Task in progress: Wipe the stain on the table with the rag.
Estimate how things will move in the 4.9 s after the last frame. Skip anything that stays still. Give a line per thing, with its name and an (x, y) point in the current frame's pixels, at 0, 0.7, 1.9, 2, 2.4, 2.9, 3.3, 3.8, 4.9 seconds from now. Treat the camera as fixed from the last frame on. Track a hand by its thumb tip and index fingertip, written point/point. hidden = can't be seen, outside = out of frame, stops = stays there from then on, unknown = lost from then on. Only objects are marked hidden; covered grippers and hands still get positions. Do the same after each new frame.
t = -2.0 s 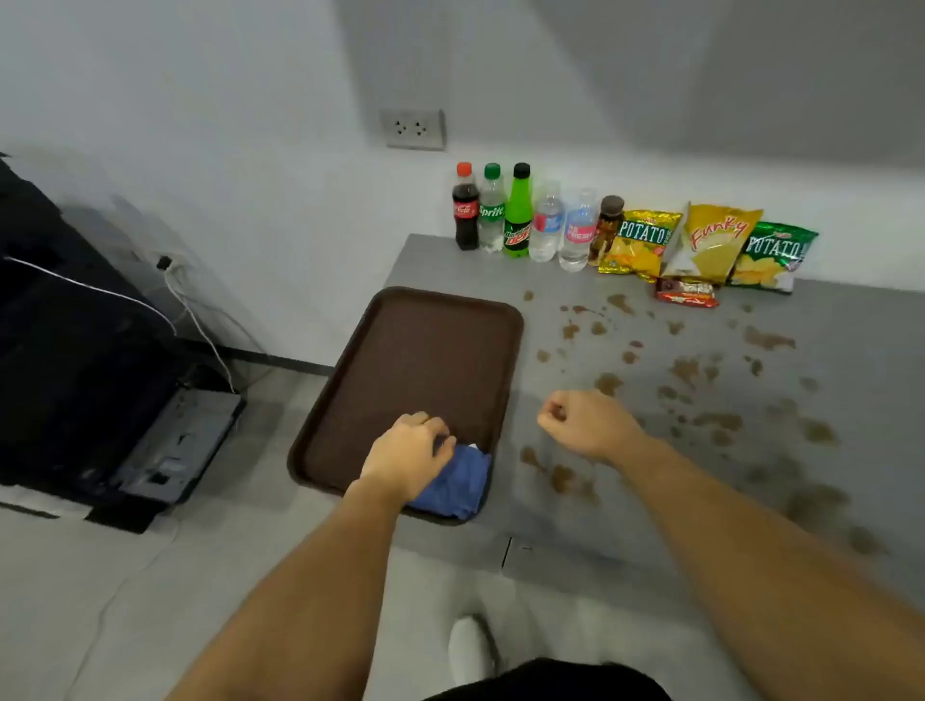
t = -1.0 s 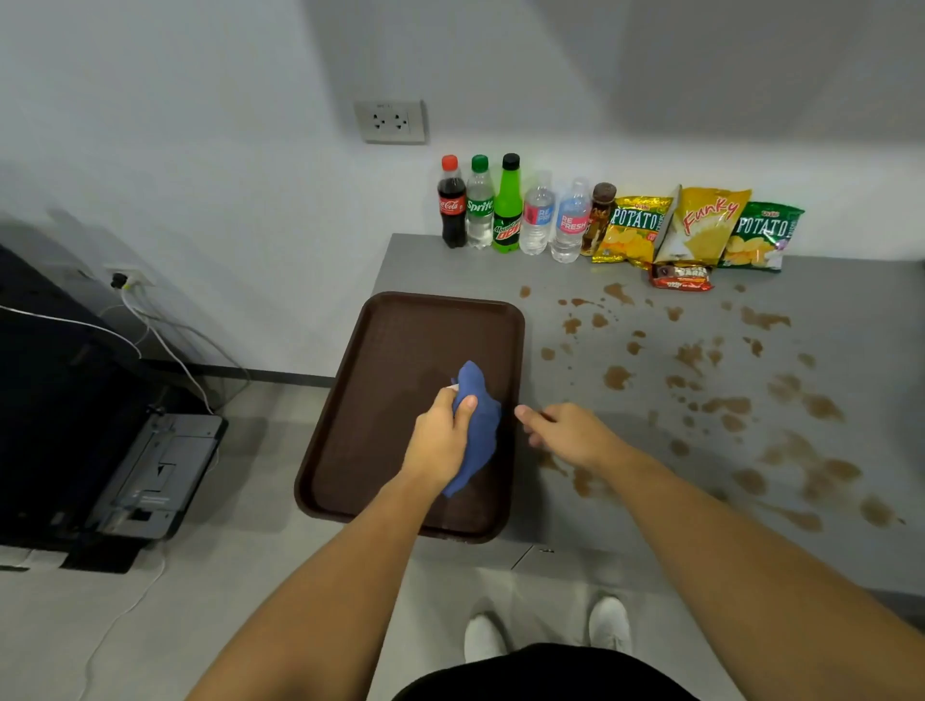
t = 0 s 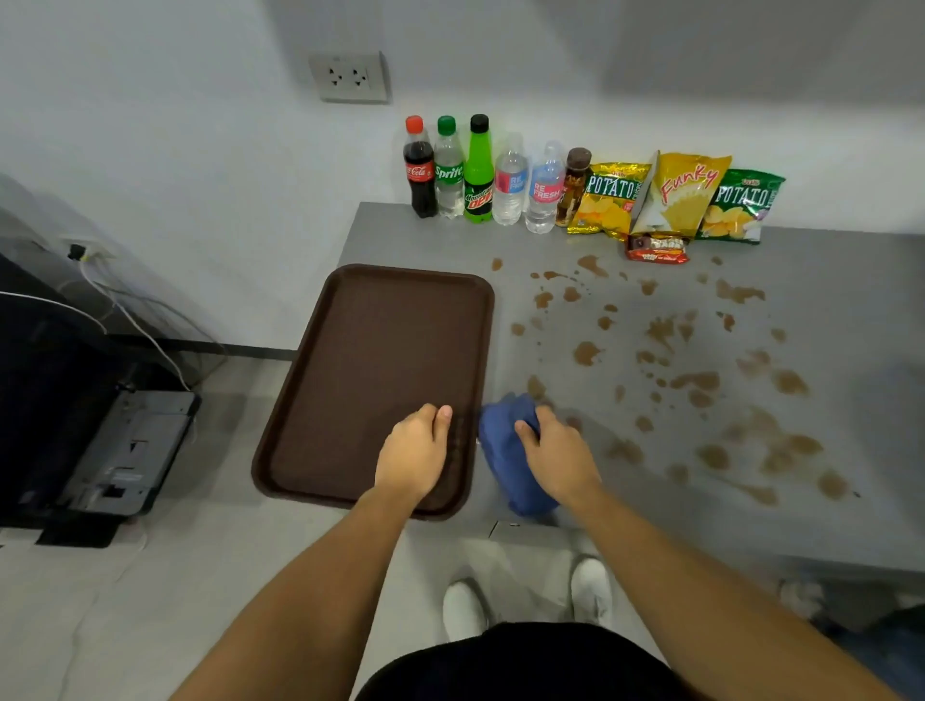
blue rag: (515, 452) (517, 438) (592, 402) (621, 409) (595, 423) (656, 398) (603, 392) (684, 426) (685, 427)
left hand: (442, 406)/(436, 434) (454, 396)/(447, 424) (529, 385)/(523, 408) (536, 389)/(530, 411) (549, 409)/(541, 382) (548, 411)/(543, 375) (548, 412)/(542, 375) (555, 409)/(552, 376) (599, 425)/(592, 390)
right hand: (523, 422)/(532, 423) (496, 435)/(497, 399) (571, 391)/(583, 362) (597, 398)/(612, 367) (574, 416)/(584, 384) (637, 386)/(653, 357) (585, 382)/(589, 350) (665, 417)/(676, 385) (661, 413)/(681, 381)

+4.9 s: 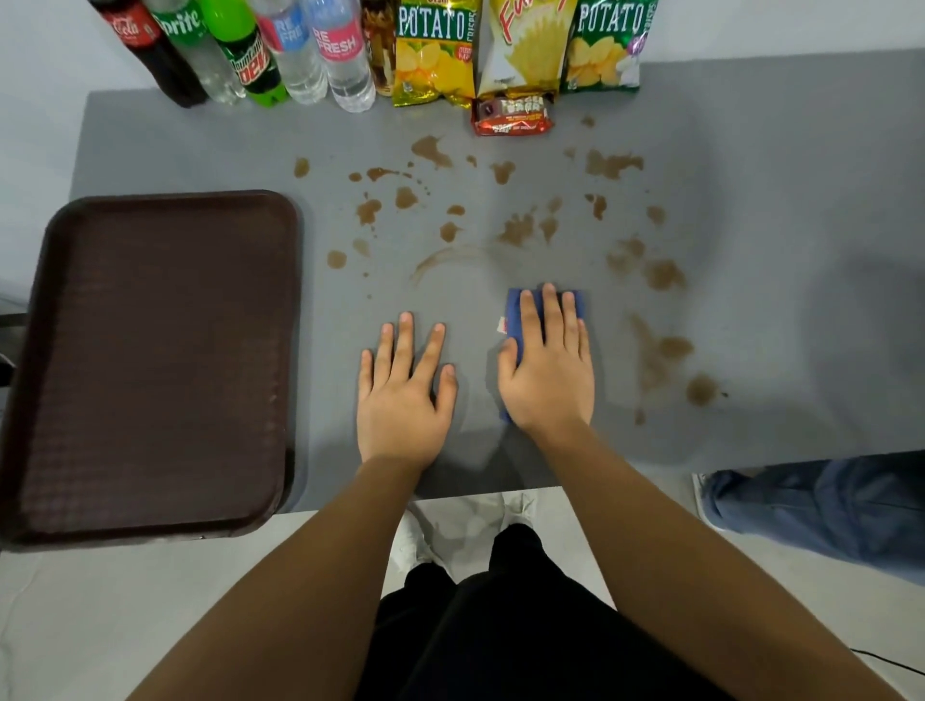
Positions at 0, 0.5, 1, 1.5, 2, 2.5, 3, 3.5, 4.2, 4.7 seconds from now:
blue rag: (543, 353) (600, 376) (617, 353) (618, 369) (652, 384) (733, 364) (621, 351) (638, 384) (603, 333) (516, 354)
right hand: (515, 342)/(537, 297) (571, 365)/(599, 322) (592, 349)/(600, 300) (593, 363)/(596, 314) (624, 376)/(649, 333) (708, 353)/(731, 312) (590, 340)/(605, 296) (608, 379)/(636, 336) (578, 327)/(599, 283) (487, 344)/(504, 296)

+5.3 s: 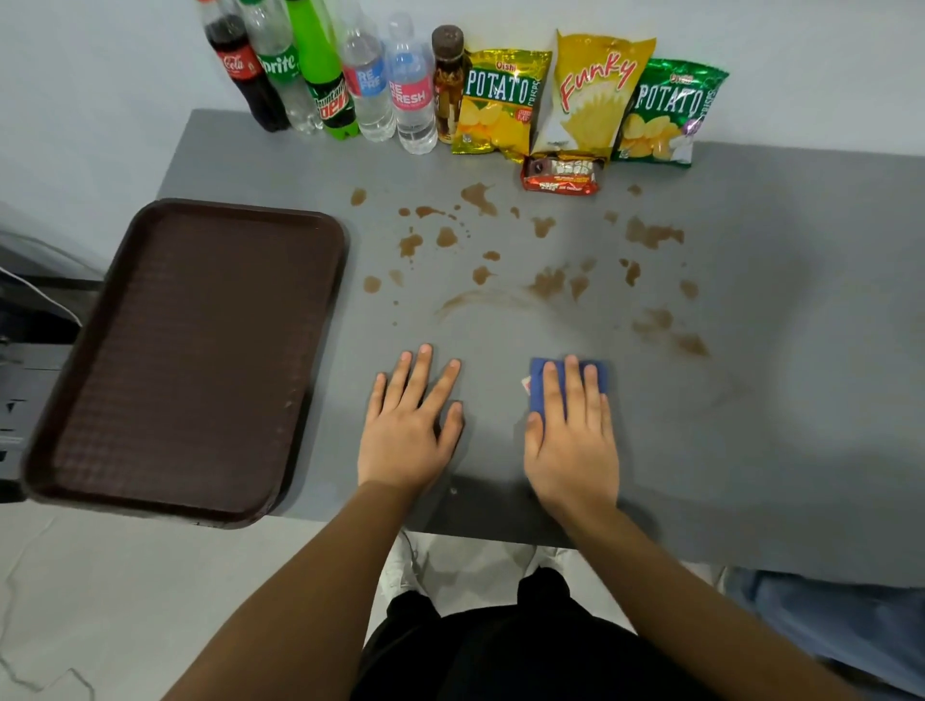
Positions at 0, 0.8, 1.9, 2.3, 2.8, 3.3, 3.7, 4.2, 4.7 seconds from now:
blue rag: (568, 422) (522, 422) (432, 321) (411, 388) (406, 289) (398, 331) (429, 250) (401, 314) (424, 252)
left hand: (454, 405)/(448, 360) (549, 406)/(540, 360) (468, 320)/(457, 276) (445, 395)/(440, 345) (436, 287)/(431, 248) (430, 331)/(421, 285) (462, 248)/(456, 207) (434, 311)/(417, 269) (454, 252)/(450, 211)
right hand: (541, 416)/(560, 370) (577, 385)/(584, 344) (527, 391)/(546, 343) (531, 387)/(551, 341) (530, 388)/(551, 340) (529, 390)/(549, 341) (529, 390)/(549, 341) (488, 372)/(496, 324) (483, 372)/(490, 324)

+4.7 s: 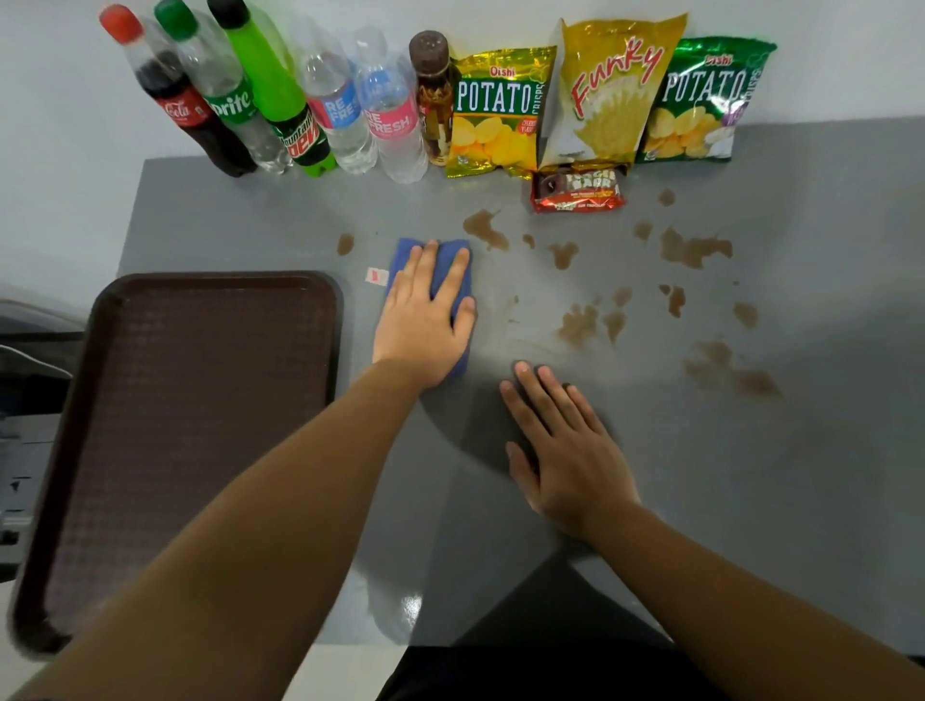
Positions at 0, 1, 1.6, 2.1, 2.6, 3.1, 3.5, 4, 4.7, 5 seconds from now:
blue rag: (429, 304) (433, 294) (376, 240) (400, 288) (454, 257) (485, 310) (487, 312) (526, 287) (528, 318) (612, 303)
left hand: (465, 300)/(454, 252) (472, 284)/(454, 238) (404, 224)/(374, 188) (431, 276)/(403, 233) (489, 243)/(471, 197) (513, 295)/(492, 250) (426, 342)/(399, 300) stops
right hand: (515, 441)/(516, 383) (514, 443)/(514, 382) (515, 441)/(517, 380) (513, 441)/(516, 379) (515, 440)/(515, 379) (526, 437)/(518, 397) (456, 297)/(479, 256) (492, 278)/(503, 231) (491, 308)/(513, 260) (580, 291)/(609, 246)

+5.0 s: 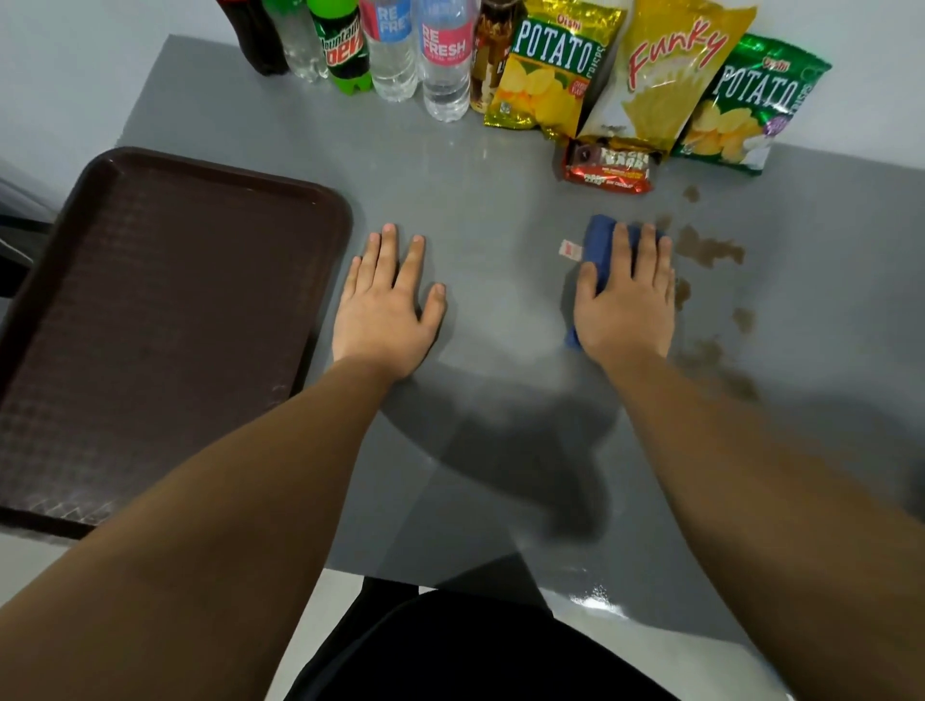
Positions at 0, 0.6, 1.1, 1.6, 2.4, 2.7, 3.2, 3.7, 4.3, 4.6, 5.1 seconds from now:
blue rag: (620, 283) (567, 296) (630, 366) (614, 314) (551, 381) (653, 386) (618, 385) (698, 293) (685, 254) (691, 276) (710, 236)
left hand: (435, 285)/(411, 234) (434, 286)/(411, 235) (434, 285)/(412, 236) (434, 286)/(412, 235) (434, 287)/(412, 237) (436, 286)/(413, 238) (542, 294)/(522, 244) stops
right hand: (593, 264)/(629, 227) (537, 277)/(568, 237) (604, 350)/(643, 312) (585, 297)/(617, 254) (524, 364)/(551, 317) (626, 368)/(667, 326) (591, 363)/(625, 317) (681, 269)/(720, 237) (670, 227)/(703, 196) (677, 256)/(717, 226) (699, 213)/(733, 186)

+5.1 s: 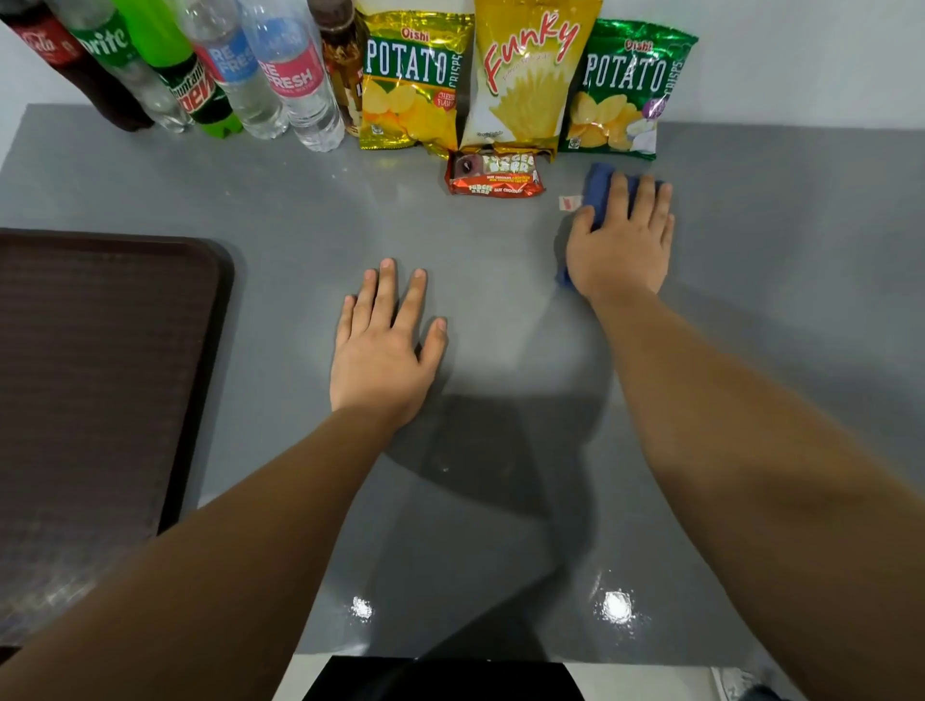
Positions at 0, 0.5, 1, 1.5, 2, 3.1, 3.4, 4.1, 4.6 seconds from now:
blue rag: (613, 228) (571, 266) (647, 314) (600, 310) (618, 417) (614, 411) (682, 437) (578, 464) (477, 515)
left hand: (434, 318)/(412, 269) (435, 319)/(413, 270) (435, 319)/(412, 269) (434, 321)/(413, 270) (435, 319)/(414, 269) (436, 323)/(414, 273) (432, 319)/(408, 271) (293, 438)/(266, 509) (273, 477)/(243, 551)
right hand: (594, 208)/(627, 174) (548, 246)/(580, 209) (631, 292)/(676, 263) (576, 288)/(612, 249) (588, 394)/(637, 356) (581, 393)/(619, 344) (648, 418)/(690, 370) (548, 448)/(578, 392) (442, 509)/(467, 446)

